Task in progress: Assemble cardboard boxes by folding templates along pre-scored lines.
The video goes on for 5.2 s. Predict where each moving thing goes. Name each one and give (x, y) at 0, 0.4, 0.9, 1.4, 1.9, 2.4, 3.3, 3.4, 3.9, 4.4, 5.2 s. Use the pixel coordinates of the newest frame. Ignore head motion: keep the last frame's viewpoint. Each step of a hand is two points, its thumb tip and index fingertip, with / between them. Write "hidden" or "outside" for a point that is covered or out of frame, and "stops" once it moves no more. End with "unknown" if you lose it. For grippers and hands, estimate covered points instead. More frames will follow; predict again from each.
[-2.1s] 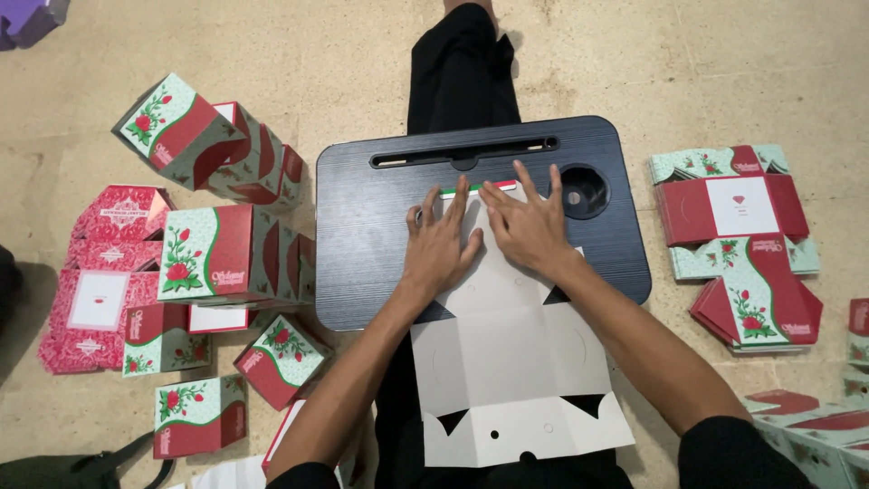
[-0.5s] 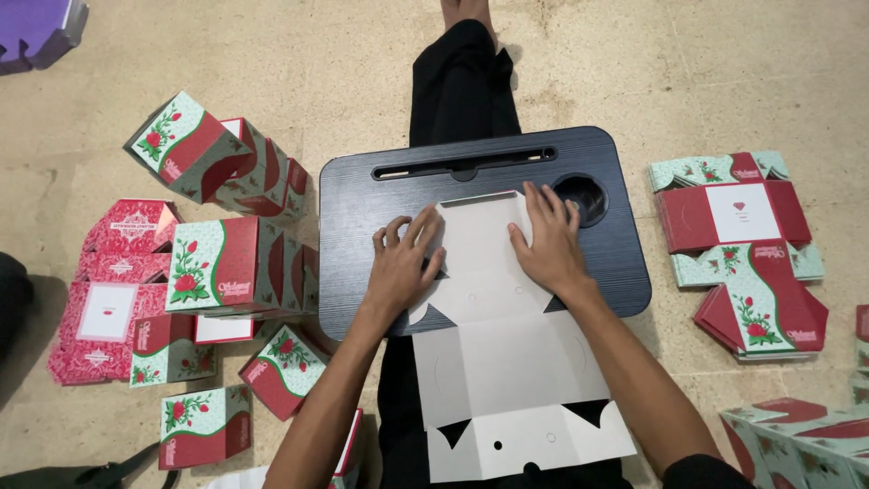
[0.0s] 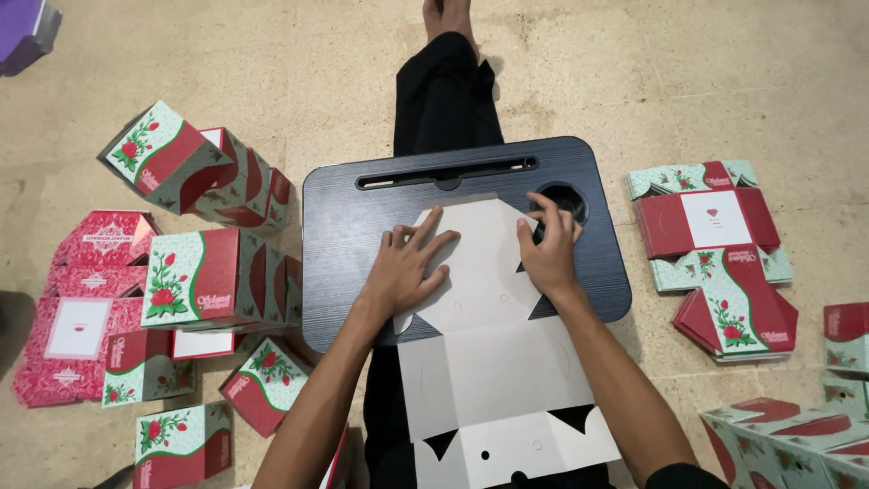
left hand: (444, 267)/(457, 233) (455, 269)/(465, 232) (470, 264)/(485, 231) (482, 257)/(483, 226) (482, 259)/(480, 226) stops
right hand: (520, 220)/(528, 195) (508, 222)/(511, 193) (491, 234)/(497, 204) (496, 240)/(492, 218) (495, 257)/(509, 193) (485, 213)/(509, 155) (498, 251)/(507, 196) (498, 260)/(505, 198) (495, 258)/(510, 192) (488, 200)/(517, 145) (497, 269)/(505, 205)

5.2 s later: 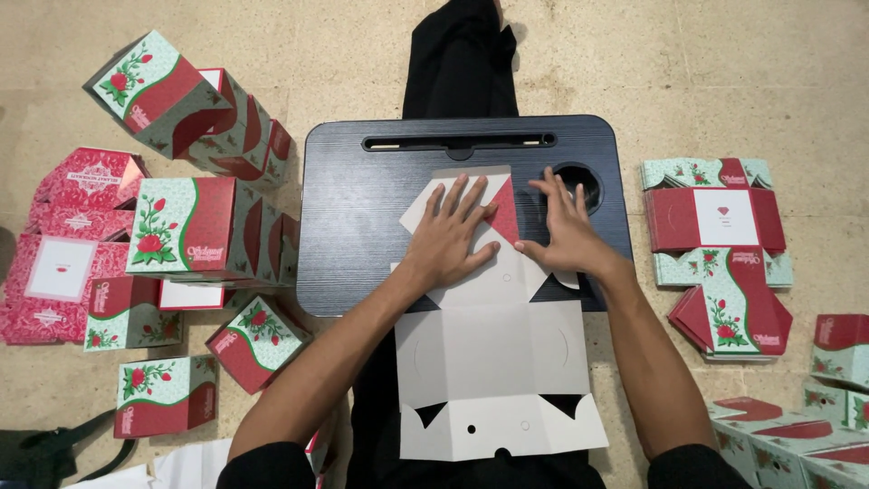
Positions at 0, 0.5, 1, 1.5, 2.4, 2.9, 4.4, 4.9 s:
left hand: (501, 244)/(498, 203) (487, 237)/(490, 186) (480, 231)/(487, 204) (443, 221)/(451, 204) (412, 204)/(418, 182) (452, 221)/(463, 205) (455, 241)/(450, 197) (454, 229)/(453, 208)
right hand: (513, 250)/(528, 184) (485, 290)/(481, 238) (483, 257)/(484, 211) (473, 248)/(477, 199) (473, 250)/(472, 199) (491, 241)/(467, 214) (484, 239)/(473, 219) (484, 237)/(472, 220)

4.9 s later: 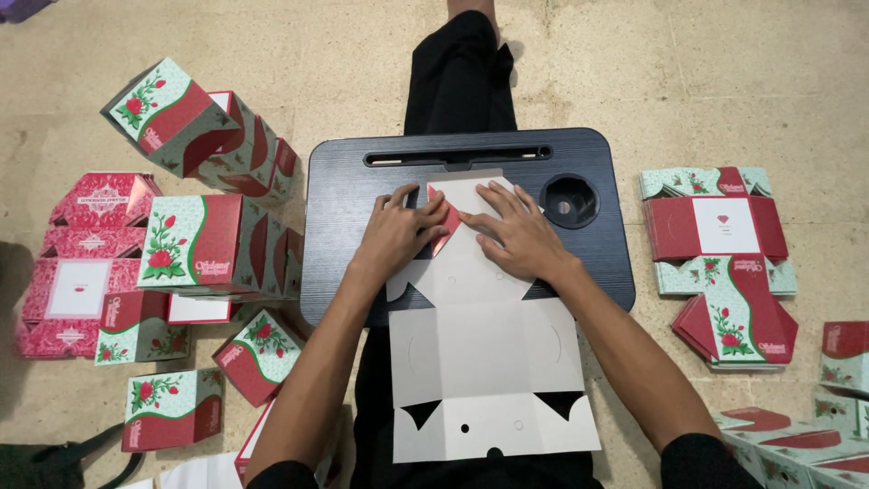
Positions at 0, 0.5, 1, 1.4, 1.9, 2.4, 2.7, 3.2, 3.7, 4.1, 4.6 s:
white cardboard box template with red and green floral print: (479, 315) (480, 313) (481, 314) (481, 314) (480, 316) (480, 314) (479, 313) (478, 314) (474, 304) (469, 291) (469, 280)
left hand: (447, 231)/(447, 210) (454, 235)/(447, 194) (459, 249)/(446, 193) (441, 222)/(443, 197) (442, 232)/(439, 194) (445, 253)/(438, 195) (447, 257)/(441, 202) (449, 245)/(428, 188) (415, 224)/(413, 198) (412, 225)/(414, 215) (405, 216)/(409, 206)
right hand: (477, 238)/(465, 222) (477, 238)/(465, 221) (477, 238)/(464, 220) (476, 238)/(464, 221) (477, 238)/(464, 222) (476, 237)/(465, 218) (476, 235)/(465, 215) (512, 203)/(526, 183) (535, 192)/(531, 183) stops

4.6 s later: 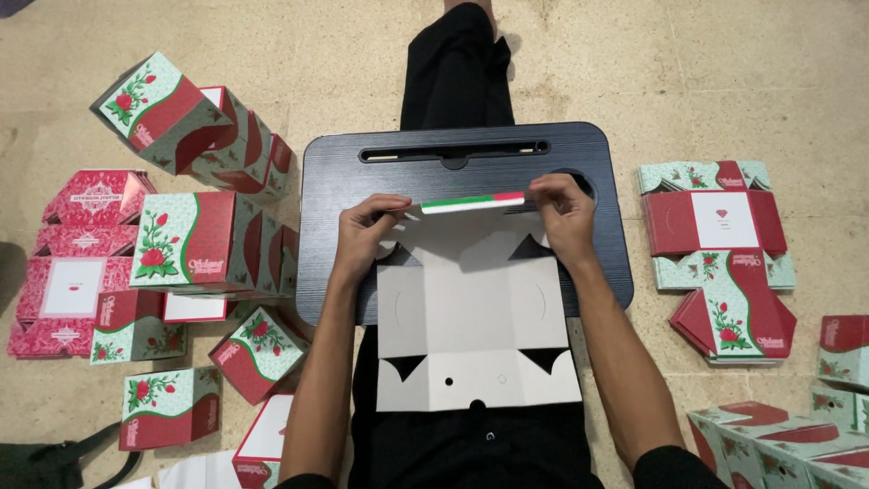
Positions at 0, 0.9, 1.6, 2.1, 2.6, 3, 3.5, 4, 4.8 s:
left hand: (403, 214)/(407, 203) (429, 240)/(430, 220) (479, 280)/(493, 255) stops
right hand: (534, 191)/(529, 186) (508, 214)/(510, 224) (501, 220)/(498, 210) (499, 200)/(504, 176) (492, 202)/(496, 153) (489, 203)/(488, 157) (487, 202)/(487, 157) (471, 203)/(474, 146) (422, 209)/(421, 153)

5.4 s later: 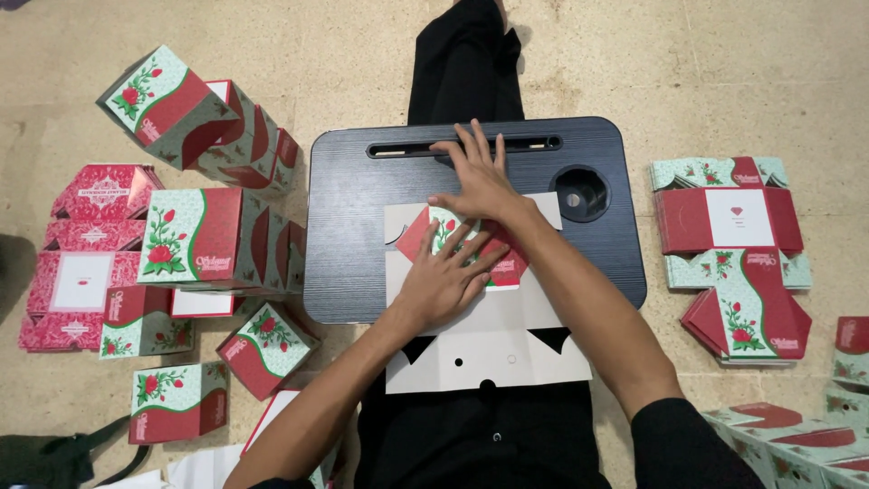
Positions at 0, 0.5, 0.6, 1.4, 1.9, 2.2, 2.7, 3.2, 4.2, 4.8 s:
white cardboard box template with red and green floral print: (481, 289) (479, 289) (478, 290) (475, 291) (478, 290) (477, 289) (478, 275) (473, 259) stops
left hand: (490, 276)/(503, 253) (488, 274)/(507, 247) (488, 274)/(507, 248) (500, 287)/(505, 248) (504, 294)/(501, 247) (501, 288)/(500, 250) (482, 197)/(496, 169) (502, 252)/(508, 224) (503, 254)/(509, 225) (479, 231)/(490, 209)
right hand: (428, 202)/(432, 149) (476, 198)/(483, 151) (488, 198)/(496, 150) (543, 206)/(518, 189) (565, 208)/(547, 192) (564, 207)/(545, 195) (569, 205)/(545, 197) (568, 199)/(556, 187) (539, 224)/(551, 179) (513, 236)/(520, 192)

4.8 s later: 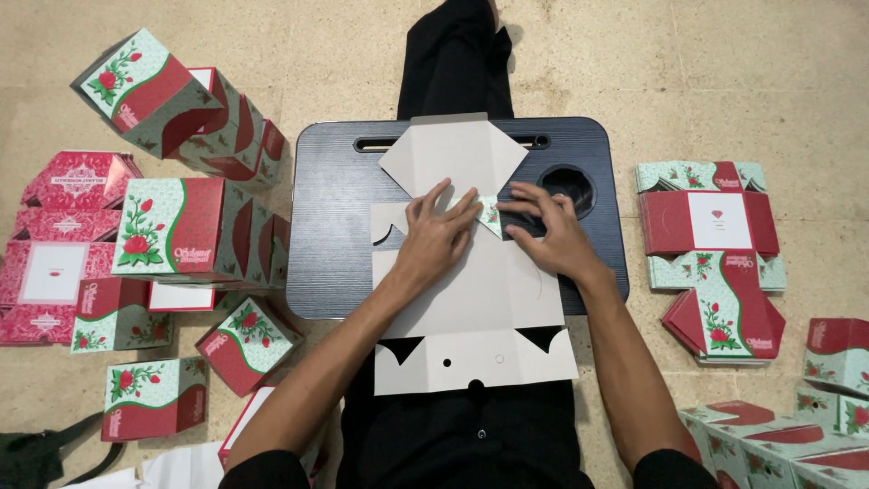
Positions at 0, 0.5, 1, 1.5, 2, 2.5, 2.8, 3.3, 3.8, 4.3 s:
right hand: (503, 234)/(511, 190) (496, 239)/(531, 163) (489, 233)/(539, 149) (489, 203)/(535, 143) (491, 199)/(535, 139) (496, 232)/(520, 161) (494, 242)/(519, 167) (495, 204)/(528, 140) (491, 215)/(524, 161) (498, 238)/(512, 180)

